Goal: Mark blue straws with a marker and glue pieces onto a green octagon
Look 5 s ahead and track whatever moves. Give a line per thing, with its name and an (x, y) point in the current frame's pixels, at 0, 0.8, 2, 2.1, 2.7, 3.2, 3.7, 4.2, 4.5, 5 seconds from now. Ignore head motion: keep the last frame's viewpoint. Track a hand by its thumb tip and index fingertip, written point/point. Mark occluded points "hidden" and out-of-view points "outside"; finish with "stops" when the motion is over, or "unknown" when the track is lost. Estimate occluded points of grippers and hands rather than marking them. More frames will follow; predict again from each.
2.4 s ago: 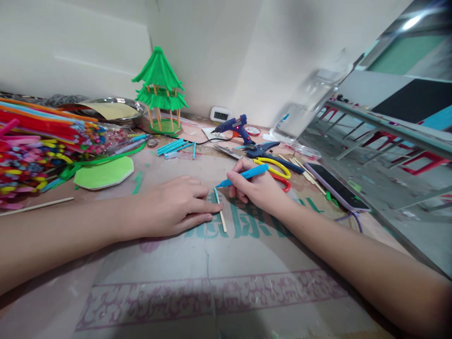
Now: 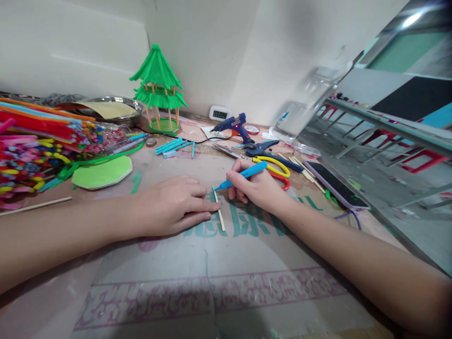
left hand: (212, 214)/(220, 210) (213, 214)/(221, 209) (210, 221)/(221, 219) stops
right hand: (220, 175)/(234, 179) (219, 176)/(233, 180) (220, 177)/(234, 181) (220, 179)/(234, 183) (218, 184)/(234, 187) (217, 183)/(233, 185) (217, 185)/(233, 187) (218, 179)/(233, 182) (217, 176)/(232, 179) (219, 172)/(231, 177)

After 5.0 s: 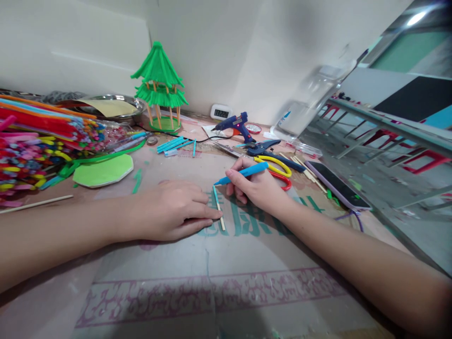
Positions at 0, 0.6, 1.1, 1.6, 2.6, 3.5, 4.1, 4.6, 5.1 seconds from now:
left hand: (211, 220)/(222, 218) (210, 220)/(219, 219) (212, 221)/(218, 221) (213, 225)/(223, 214) (214, 228)/(227, 212) (219, 227)/(227, 211) stops
right hand: (220, 171)/(232, 176) (218, 175)/(233, 178) (216, 177)/(233, 180) (218, 176)/(233, 180) (229, 164)/(232, 173) (220, 167)/(228, 175) stops

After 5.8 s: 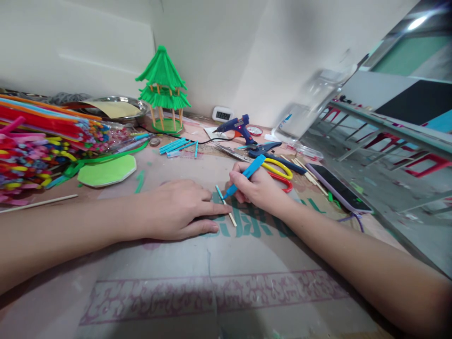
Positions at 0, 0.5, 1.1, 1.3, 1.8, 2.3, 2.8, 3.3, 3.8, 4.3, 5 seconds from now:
right hand: (224, 174)/(234, 184) (222, 168)/(231, 176) (222, 168)/(232, 178) (221, 169)/(230, 176) (223, 168)/(230, 175) (222, 169)/(230, 176) (222, 171)/(231, 181) (221, 171)/(230, 178) (222, 172)/(232, 181) (224, 173)/(232, 184) (225, 176)/(235, 186)

